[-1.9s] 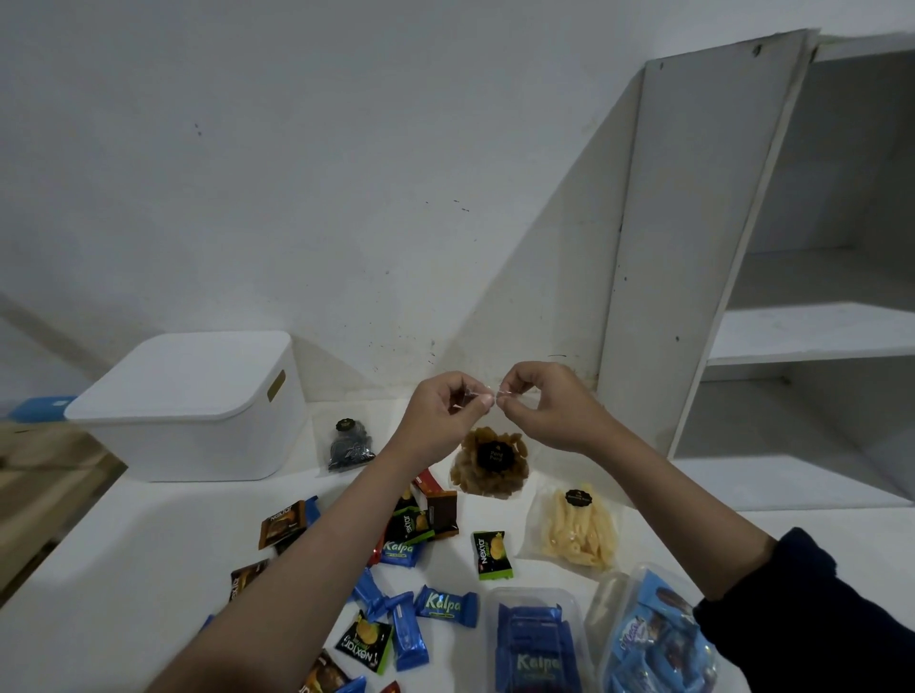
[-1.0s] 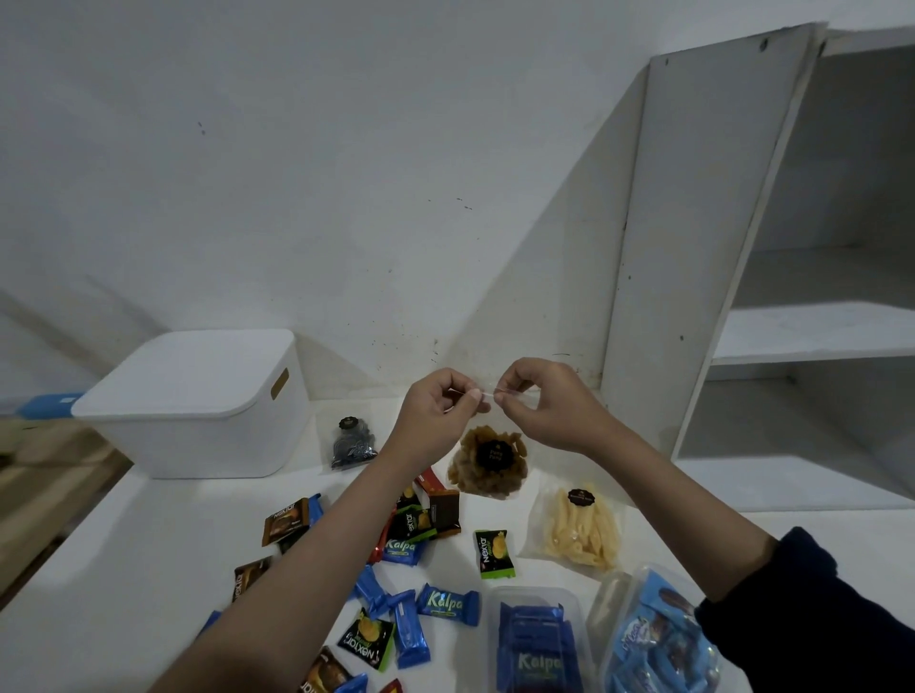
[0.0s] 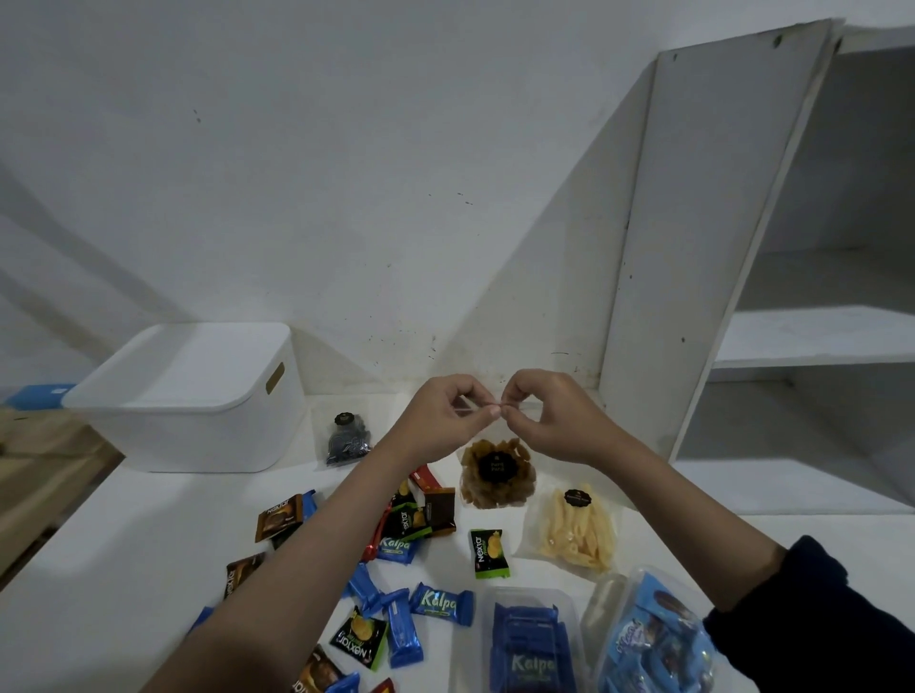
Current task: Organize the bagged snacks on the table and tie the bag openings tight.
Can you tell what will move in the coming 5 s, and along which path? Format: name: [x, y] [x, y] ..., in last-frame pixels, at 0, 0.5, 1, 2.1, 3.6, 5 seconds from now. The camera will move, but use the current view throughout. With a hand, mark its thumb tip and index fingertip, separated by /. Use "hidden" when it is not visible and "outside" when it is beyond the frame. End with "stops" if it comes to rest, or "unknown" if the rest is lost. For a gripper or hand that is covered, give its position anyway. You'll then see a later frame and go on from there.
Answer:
clear bag of brown nuts: [497, 469] [496, 467] [495, 460] [480, 485] [508, 505] [502, 460]
left hand: [495, 405]/[492, 407] [489, 403]/[485, 410] [486, 401]/[483, 408] [475, 423]/[477, 392] [489, 456]/[494, 462] [477, 442]/[470, 433]
right hand: [501, 407]/[504, 412] [507, 407]/[507, 411] [502, 403]/[514, 405] [526, 436]/[528, 423] [512, 462]/[508, 472] [519, 432]/[538, 422]

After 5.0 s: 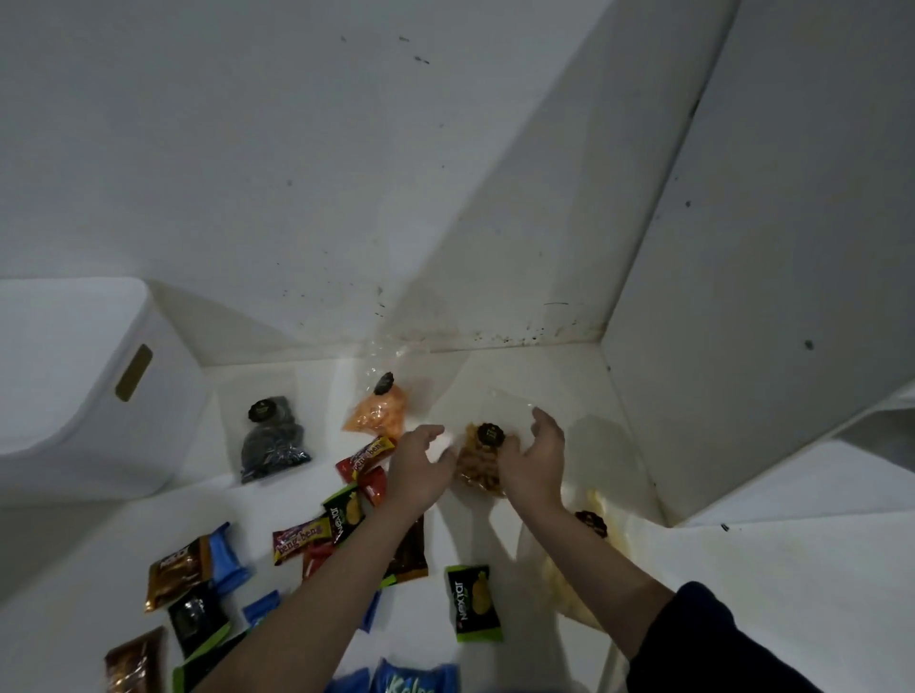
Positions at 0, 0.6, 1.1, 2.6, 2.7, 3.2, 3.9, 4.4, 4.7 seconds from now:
clear bag of orange snacks: [379, 407] [381, 400] [275, 446] outside outside outside outside outside outside
left hand: [453, 447]/[442, 428] [370, 400]/[345, 376] [263, 401]/[276, 412] outside outside outside outside outside outside
right hand: [512, 434]/[535, 412] [393, 401]/[413, 386] [293, 432]/[327, 407] outside outside outside outside outside outside

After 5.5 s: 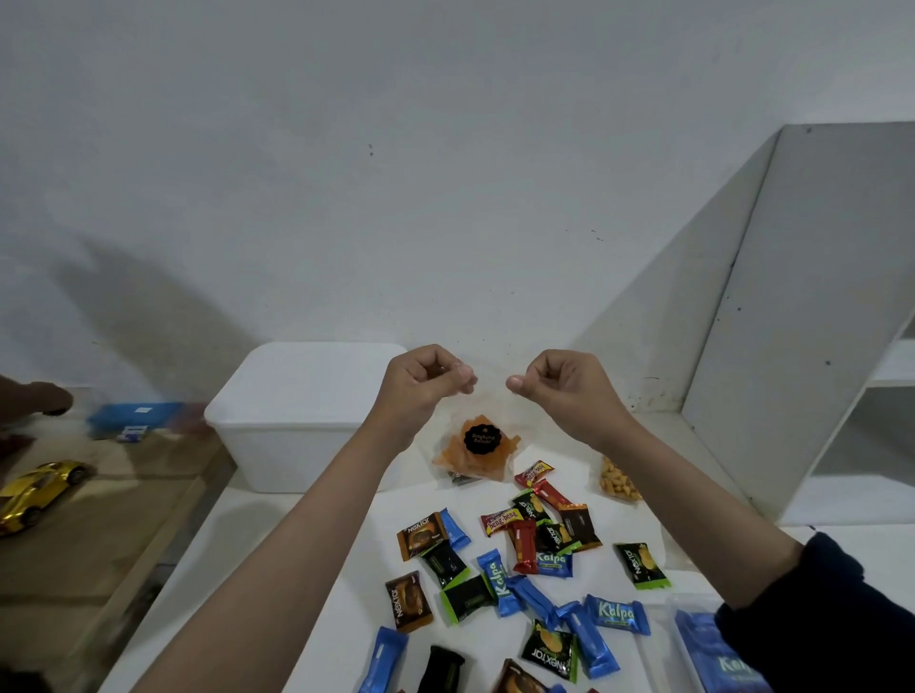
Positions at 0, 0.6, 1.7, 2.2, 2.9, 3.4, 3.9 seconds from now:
clear bag of orange snacks: [479, 447] [474, 448] [466, 463] [510, 474] [504, 471] [523, 452] [535, 448]
left hand: [466, 373]/[465, 380] [451, 372]/[448, 379] [472, 384]/[481, 394] [501, 421]/[500, 443] [484, 434]/[501, 444] [499, 400]/[512, 406] [523, 453]/[511, 443]
right hand: [507, 379]/[530, 395] [509, 379]/[520, 386] [503, 417]/[508, 422] [501, 460]/[513, 462] [505, 447]/[510, 457] [511, 469]/[525, 447] [540, 438]/[566, 437]

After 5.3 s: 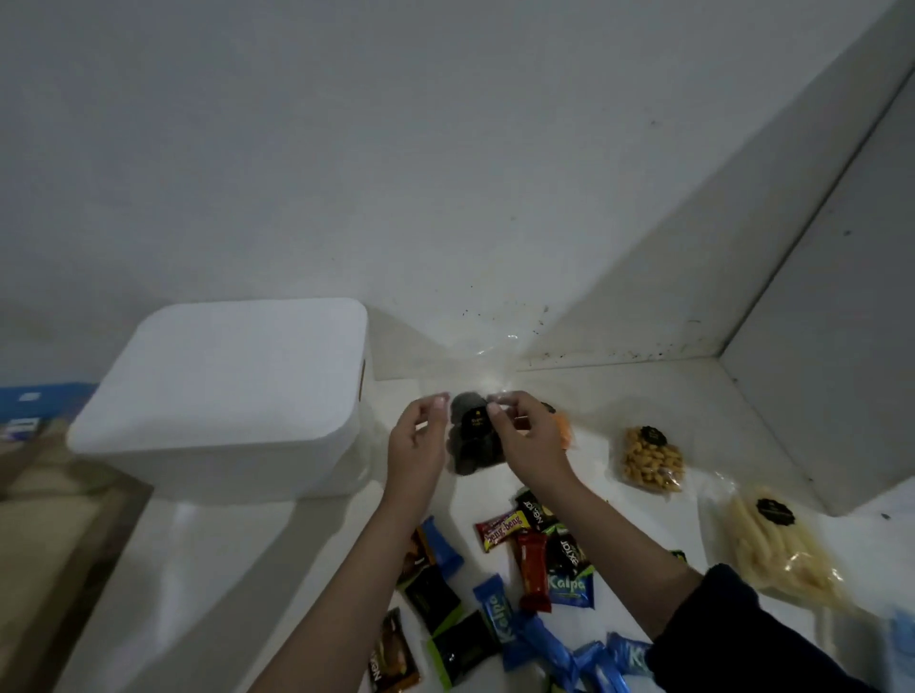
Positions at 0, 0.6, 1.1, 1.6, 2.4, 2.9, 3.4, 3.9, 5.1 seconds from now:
clear bag of dark snacks: [476, 430] [441, 533] [464, 559] [491, 621] [512, 649] [527, 666] [522, 663] [513, 652] [437, 651]
left hand: [441, 398]/[453, 393] [434, 403]/[453, 411] [455, 424]/[461, 434] [473, 445]/[486, 467] [491, 492]/[491, 515] [512, 505]/[516, 521] [514, 515]/[515, 533] [490, 507]/[490, 526] [445, 500]/[445, 526]
right hand: [491, 406]/[488, 403] [507, 432]/[540, 362] [509, 441]/[513, 439] [520, 465]/[527, 472] [542, 507]/[544, 512] [563, 517]/[568, 517] [564, 512]/[562, 515] [541, 510]/[561, 514] [524, 570]/[527, 504]

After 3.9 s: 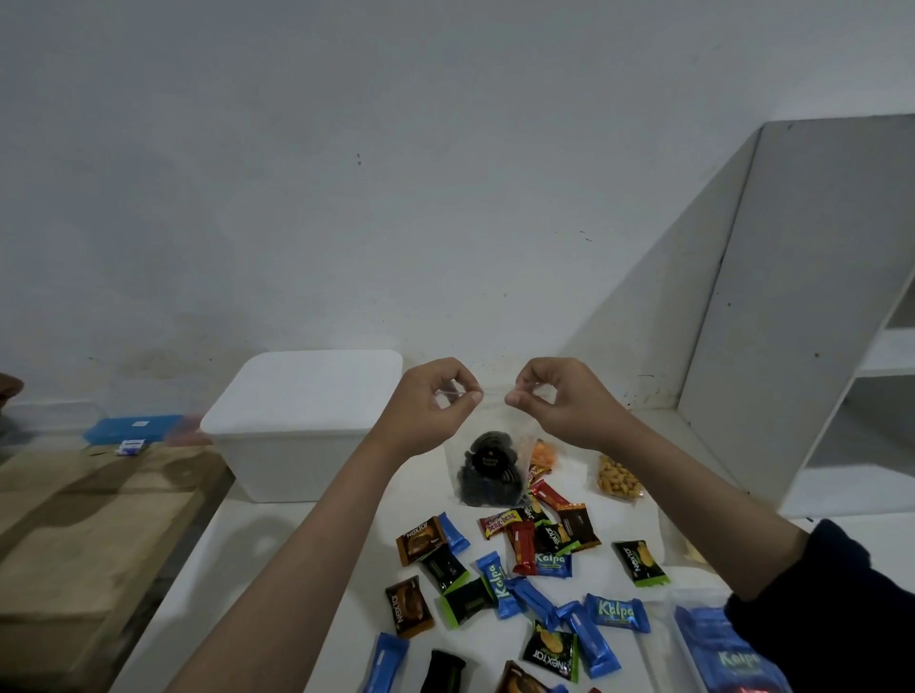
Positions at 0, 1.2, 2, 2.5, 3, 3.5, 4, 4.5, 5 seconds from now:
clear bag of dark snacks: [490, 469] [451, 482] [463, 495] [466, 490] [506, 496] [487, 497] [487, 487] [506, 439] [479, 456]
left hand: [478, 391]/[478, 396] [456, 407]/[456, 411] [473, 422]/[473, 425] [469, 424]/[465, 406] [483, 429]/[491, 449] [488, 447]/[486, 458] [471, 445]/[477, 450] [478, 386]/[488, 390] [464, 455]/[461, 454]
right hand: [504, 394]/[514, 399] [496, 426]/[499, 403] [477, 440]/[487, 437] [482, 428]/[490, 445] [489, 463]/[496, 468] [493, 465]/[492, 474] [484, 449]/[486, 450] [490, 460]/[517, 425] [489, 439]/[497, 437]

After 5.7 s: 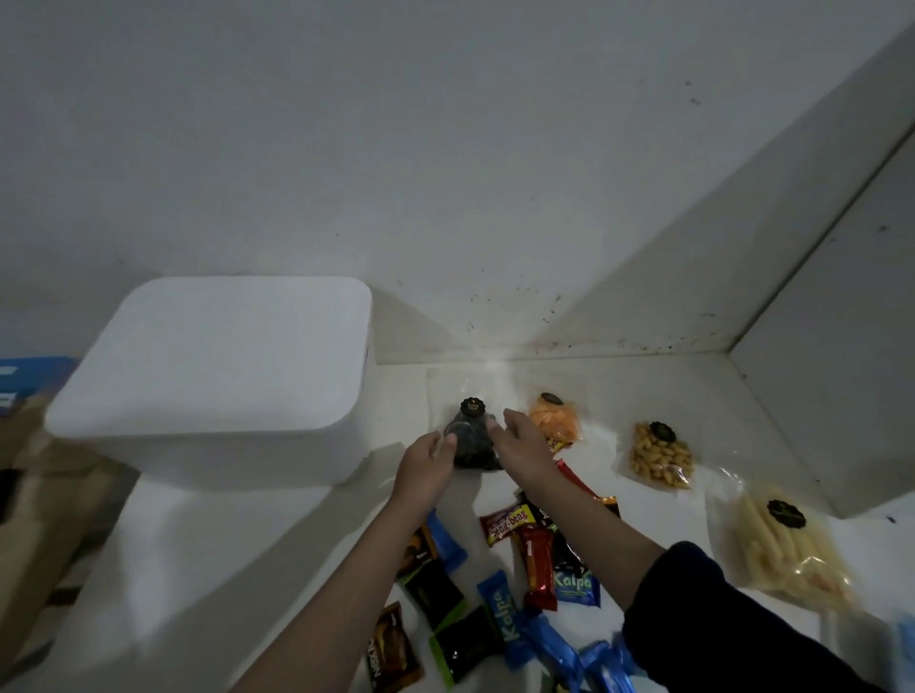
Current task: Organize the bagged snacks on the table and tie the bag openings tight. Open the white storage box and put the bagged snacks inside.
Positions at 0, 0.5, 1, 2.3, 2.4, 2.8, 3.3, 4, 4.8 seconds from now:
white storage box lid: [223, 351] [223, 351] [229, 351] [67, 533] [55, 593] outside outside outside hidden
left hand: [454, 433]/[446, 433] [262, 436]/[277, 452] [100, 356]/[72, 372] outside outside outside outside [391, 590]/[348, 529] [496, 439]/[460, 439]
right hand: [489, 416]/[505, 408] [399, 392]/[409, 376] [338, 349]/[367, 366] [276, 540]/[280, 519] [267, 593]/[268, 579] outside outside/[356, 669] [526, 609]/[544, 568] [765, 517]/[790, 507]

